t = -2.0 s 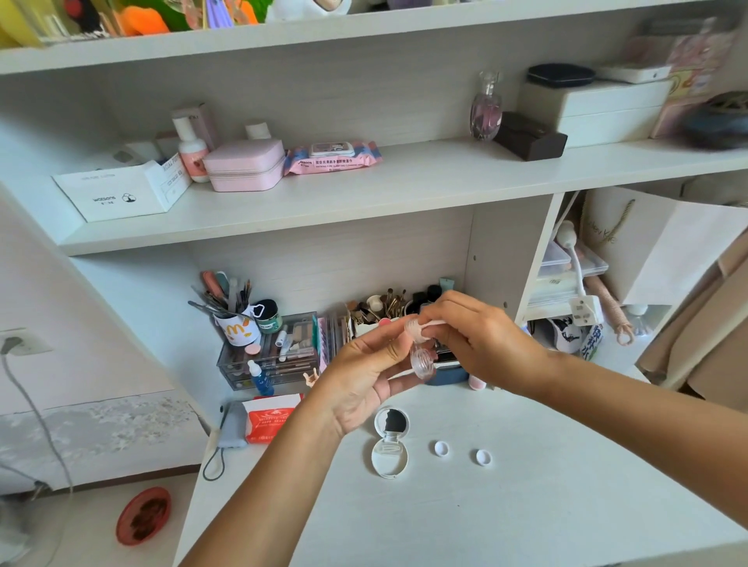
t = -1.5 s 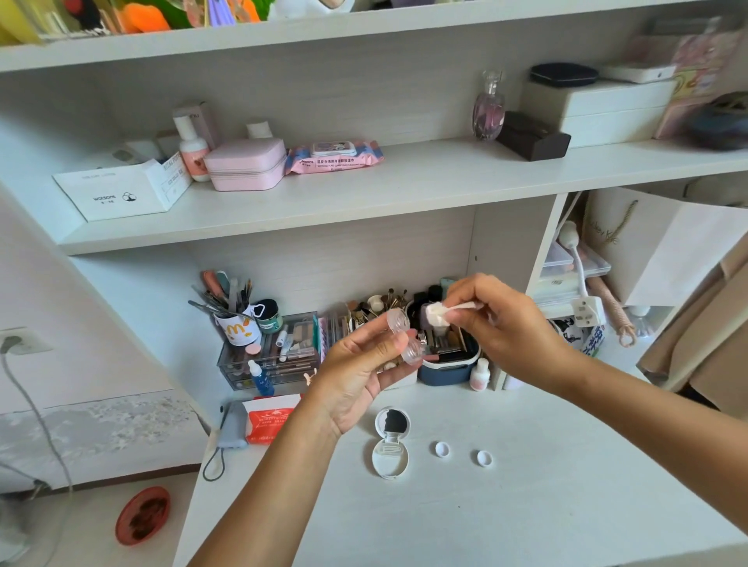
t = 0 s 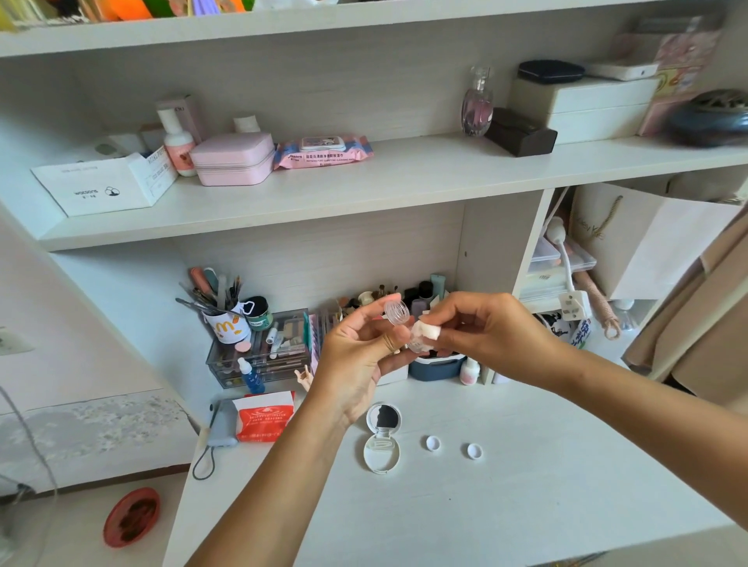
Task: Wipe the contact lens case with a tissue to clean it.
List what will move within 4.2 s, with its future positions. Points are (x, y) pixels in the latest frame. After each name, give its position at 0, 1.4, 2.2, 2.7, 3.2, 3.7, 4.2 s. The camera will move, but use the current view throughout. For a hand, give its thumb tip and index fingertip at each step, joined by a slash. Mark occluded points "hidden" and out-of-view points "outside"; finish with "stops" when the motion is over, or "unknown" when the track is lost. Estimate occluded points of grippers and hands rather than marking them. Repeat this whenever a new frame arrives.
clear contact lens case: (407, 326) (417, 304) (409, 301) (419, 310) (406, 336) (463, 376) (663, 523)
small white tissue: (427, 332) (435, 316) (425, 309) (432, 318) (420, 356) (479, 387) outside
left hand: (410, 330)/(405, 296) (417, 313)/(434, 312) (423, 318)/(422, 296) (429, 330)/(426, 309) (409, 346)/(421, 347) (475, 394)/(476, 379) (674, 536)/(660, 507)
right hand: (422, 337)/(424, 334) (440, 301)/(425, 301) (425, 309)/(425, 316) (430, 317)/(428, 321) (426, 347)/(415, 345) (482, 388)/(481, 397) outside

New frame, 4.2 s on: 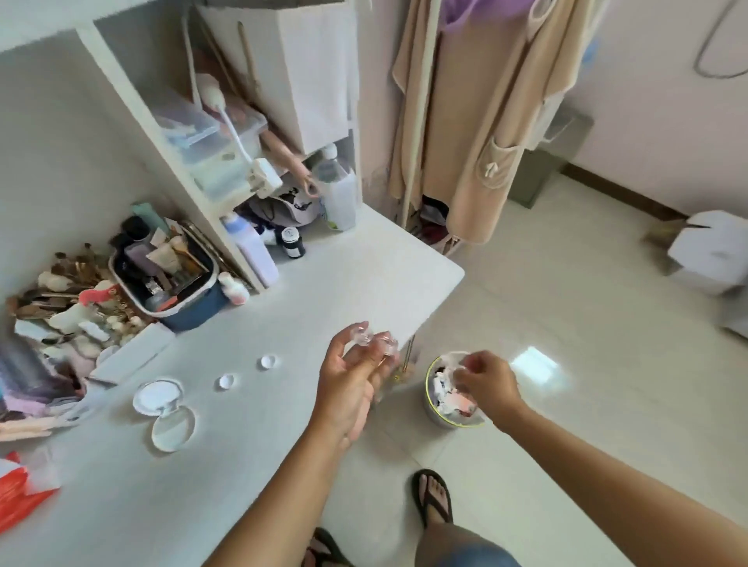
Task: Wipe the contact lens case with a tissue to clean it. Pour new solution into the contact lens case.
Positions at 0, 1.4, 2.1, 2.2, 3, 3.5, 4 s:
clear contact lens case: (374, 341) (304, 380) (264, 394) stops
small white solution bottle with pink label: (236, 292) (236, 292) (236, 292) (235, 292) (263, 327) (266, 335) (265, 355)
tall white bottle cap: (226, 278) (226, 278) (226, 278) (225, 279) (257, 306) (252, 322) (245, 347)
left hand: (382, 347)/(370, 330) (276, 427)/(252, 411) (265, 434)/(246, 415) (267, 433)/(245, 413) (267, 434)/(246, 412) (261, 400)/(241, 373) (262, 401)/(239, 374)
right hand: (460, 376)/(462, 375) (300, 387)/(295, 379) (232, 311)/(240, 293) (227, 296)/(239, 281) (256, 327)/(262, 313) (257, 337)/(250, 321) (253, 357)/(247, 350)

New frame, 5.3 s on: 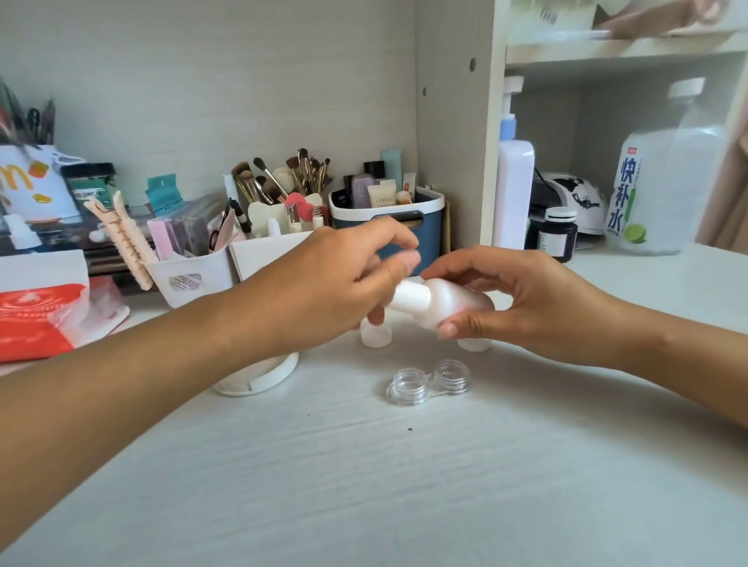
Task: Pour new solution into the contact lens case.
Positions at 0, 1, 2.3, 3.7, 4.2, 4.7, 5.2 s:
small white solution bottle with pink label: (453, 306) (450, 286) (481, 283) hidden (434, 292) (423, 291) (421, 284)
tall white bottle cap: (408, 297) (412, 273) hidden (348, 355) stops
left hand: (426, 258)/(424, 245) (414, 236)/(396, 279) (431, 389)/(408, 366) (395, 247)/(416, 294) (422, 296)/(434, 292) (412, 288)/(427, 288) (411, 279)/(428, 278)
right hand: (441, 332)/(418, 281) (439, 307)/(422, 261) (485, 304)/(447, 253) unknown

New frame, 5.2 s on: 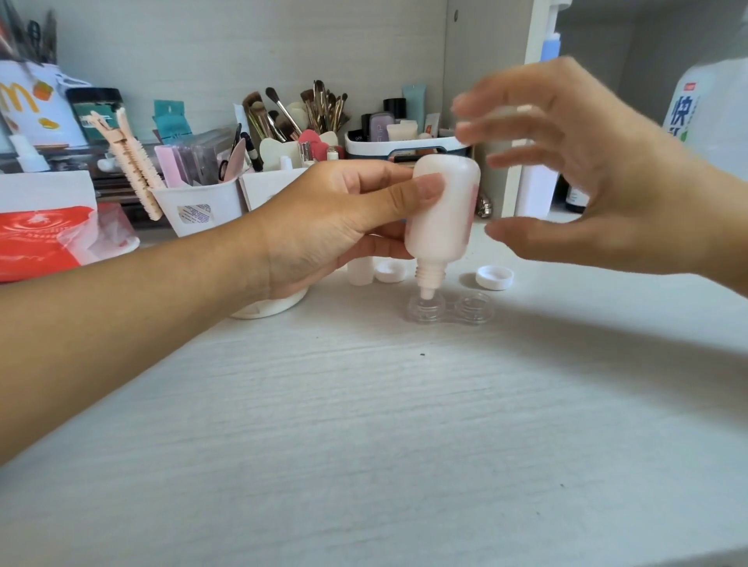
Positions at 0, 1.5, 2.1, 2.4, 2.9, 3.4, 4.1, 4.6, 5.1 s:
small white solution bottle with pink label: (442, 210) (432, 203) (432, 202) (432, 200) (432, 204) (488, 185) (492, 195) stops
left hand: (433, 191)/(451, 197) (432, 219)/(437, 193) (437, 220)/(439, 193) (437, 218)/(438, 191) (437, 221)/(443, 194) (482, 200)/(486, 185) (489, 210)/(503, 187) (486, 210)/(502, 191) (488, 204)/(501, 187)
right hand: (473, 241)/(445, 145) (451, 203)/(415, 185) (440, 196)/(411, 183) (435, 192)/(411, 179) (448, 202)/(416, 185) (512, 187)/(476, 171) stops

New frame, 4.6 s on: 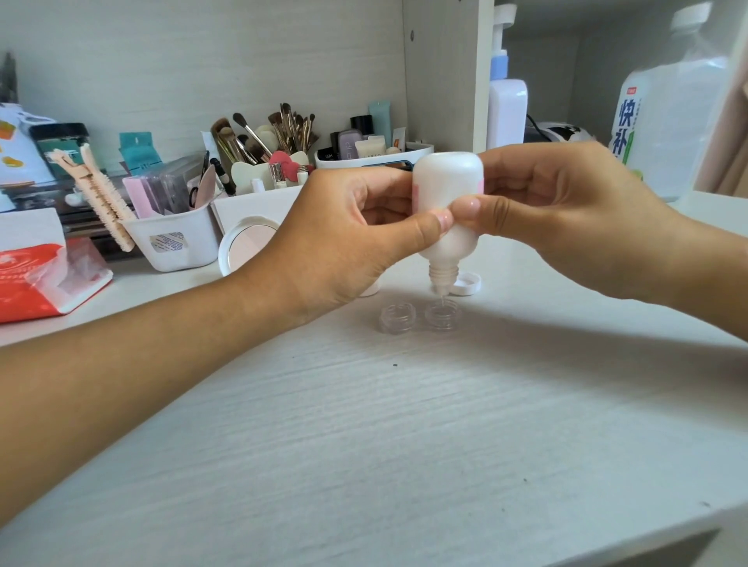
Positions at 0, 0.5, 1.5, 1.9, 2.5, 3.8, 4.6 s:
small white solution bottle with pink label: (448, 207) (448, 207) (423, 204) (286, 231) (230, 247) (250, 244) (247, 241)
tall white bottle cap: (332, 287) (332, 287) (332, 287) (332, 287) (323, 197) (326, 219) (318, 214)
left hand: (443, 222)/(456, 203) (444, 216)/(455, 200) (443, 252)/(436, 178) (312, 232)/(314, 202) (282, 277)/(278, 235) (289, 262)/(289, 230) (288, 259)/(288, 229)
right hand: (462, 206)/(433, 188) (460, 205)/(432, 187) (433, 179)/(415, 220) (375, 254)/(368, 236) (340, 219)/(315, 200) (341, 217)/(333, 230) (336, 233)/(338, 233)

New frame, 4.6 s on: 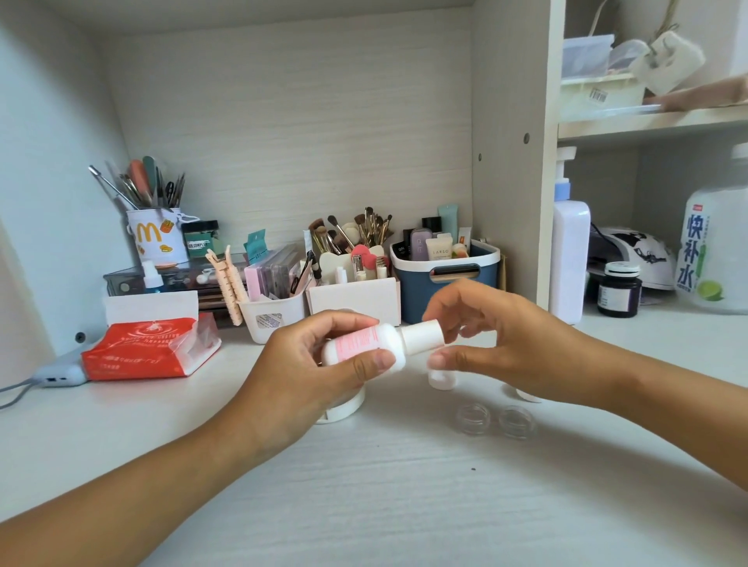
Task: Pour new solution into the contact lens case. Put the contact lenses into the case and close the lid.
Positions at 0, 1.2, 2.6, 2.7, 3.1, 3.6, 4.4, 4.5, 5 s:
small white solution bottle with pink label: (363, 351) (367, 359) (489, 307) (495, 305) (501, 305) (510, 308) stops
tall white bottle cap: (422, 337) (427, 347) (487, 271) (501, 270) (508, 268) (509, 274) stops
round white lens case lid: (443, 378) (443, 378) (443, 378) (443, 378) (443, 378) (443, 378) (443, 378) (445, 378) (440, 401)
left hand: (390, 365)/(385, 334) (404, 384)/(392, 342) (453, 454)/(466, 424) (455, 455)/(462, 428) (438, 441)/(458, 433) (447, 416)/(458, 396) (453, 371)/(450, 350) (460, 379)/(452, 349) (438, 408)/(468, 360)
right hand: (428, 345)/(425, 339) (424, 371)/(419, 347) (508, 307)/(481, 301) (513, 307)/(484, 303) (517, 307)/(485, 291) (511, 370)/(492, 357) (531, 405)/(509, 380) (536, 412)/(508, 384) (525, 445)/(497, 415)

